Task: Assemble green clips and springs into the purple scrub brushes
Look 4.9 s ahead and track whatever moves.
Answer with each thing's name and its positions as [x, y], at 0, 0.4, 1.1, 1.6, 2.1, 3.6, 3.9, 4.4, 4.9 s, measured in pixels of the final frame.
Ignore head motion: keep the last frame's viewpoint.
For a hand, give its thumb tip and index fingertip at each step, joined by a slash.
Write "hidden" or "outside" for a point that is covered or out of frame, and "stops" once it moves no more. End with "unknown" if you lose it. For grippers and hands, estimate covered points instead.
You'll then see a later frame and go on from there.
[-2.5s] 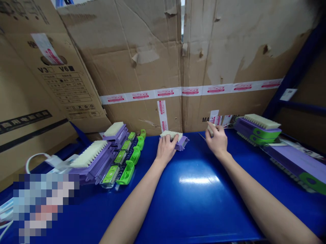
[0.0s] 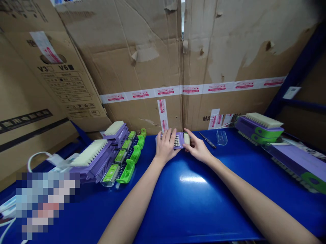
clear plastic cap: [222, 138] [222, 138] [222, 138] [222, 138] [222, 138] [203, 130] [195, 135] [188, 144] [190, 143]
left hand: [182, 146]/[176, 130] [179, 145]/[175, 132] [176, 143]/[178, 133] [177, 143]/[177, 133] [177, 143]/[176, 134] [174, 143]/[171, 131] [175, 144]/[173, 132] [176, 146]/[175, 133] [179, 147]/[180, 135]
right hand: [184, 145]/[184, 129] [186, 138]/[186, 132] [188, 137]/[183, 137] [187, 136]/[183, 137] [187, 136]/[183, 137] [198, 132]/[211, 118] [192, 134]/[203, 121] [187, 141]/[191, 127] [187, 142]/[191, 127]

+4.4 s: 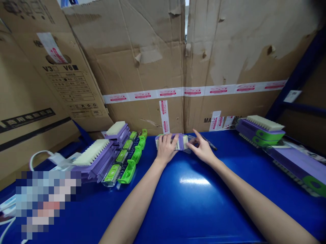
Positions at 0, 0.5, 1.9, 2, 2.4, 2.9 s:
purple scrub brush: [172, 142] [174, 143] [177, 141] [177, 141] [178, 141] [181, 140]
left hand: [178, 147]/[177, 134] [180, 148]/[181, 136] [183, 148]/[173, 133] [182, 147]/[172, 132] [182, 147]/[172, 135] [193, 155]/[191, 146]
right hand: [188, 142]/[192, 128] [188, 143]/[192, 128] [192, 138]/[196, 133] [192, 138]/[196, 133] [192, 140]/[195, 135] [194, 137]/[191, 132]

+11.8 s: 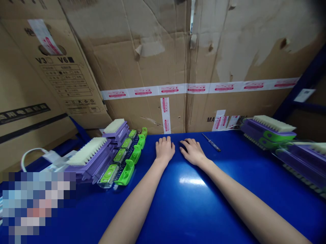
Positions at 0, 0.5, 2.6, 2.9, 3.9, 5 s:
purple scrub brush: [115, 129] [115, 129] [120, 125] [120, 121] [173, 135] [179, 141]
left hand: [172, 143]/[170, 140] [172, 143]/[170, 141] [127, 127]/[109, 118] [127, 122]/[108, 112] [178, 137]/[167, 130] [178, 148]/[175, 132]
right hand: [181, 147]/[180, 141] [181, 148]/[180, 142] [181, 148]/[180, 141] [181, 148]/[180, 141] [182, 144]/[182, 134] [184, 146]/[187, 132]

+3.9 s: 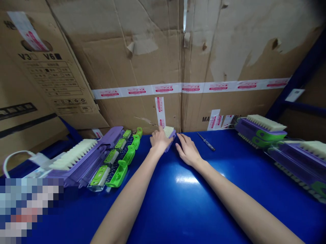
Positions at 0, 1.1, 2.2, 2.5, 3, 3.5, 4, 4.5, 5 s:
purple scrub brush: [168, 136] [173, 141] [171, 141] [172, 141] [175, 139] [174, 142] [174, 142] [169, 145] [168, 145]
green plastic clip: [118, 174] [118, 174] [145, 173] [165, 150] [193, 136] [189, 141] [189, 142] [182, 140] [180, 140]
left hand: [173, 138]/[163, 130] [172, 148]/[170, 132] [138, 185]/[144, 189] [159, 158]/[162, 162] [181, 145]/[175, 132] [174, 151]/[169, 137] [175, 152]/[170, 137] [178, 150]/[175, 135] [175, 149]/[175, 138]
right hand: [177, 144]/[177, 134] [178, 146]/[182, 132] [178, 147]/[180, 133] [180, 142]/[179, 132] [194, 132]/[195, 128] [189, 135]/[190, 132] [188, 135]/[188, 131] [181, 142]/[181, 130] [180, 143]/[179, 131]

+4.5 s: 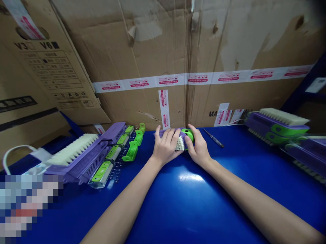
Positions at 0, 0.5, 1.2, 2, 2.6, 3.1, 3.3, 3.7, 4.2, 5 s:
purple scrub brush: [175, 140] [173, 140] [175, 140] [178, 138] [177, 135] [183, 143] [181, 141] [181, 139] stops
green plastic clip: [188, 135] [186, 135] [185, 134] [186, 146] [187, 141] hidden hidden hidden hidden [172, 140]
left hand: [183, 145]/[181, 130] [180, 145]/[181, 132] [182, 147]/[180, 130] [183, 147]/[172, 131] [179, 141]/[168, 127] [168, 139]/[172, 130] [177, 147]/[181, 134] [182, 148]/[181, 135] [183, 141]/[182, 136] [120, 174]/[119, 176]
right hand: [187, 137]/[187, 124] [186, 138]/[184, 125] [186, 136]/[186, 125] [191, 136]/[188, 131] [191, 134]/[190, 128] [197, 130]/[193, 127] [187, 135]/[187, 127] [183, 140]/[184, 129] [185, 138]/[187, 128] [185, 138]/[189, 128]

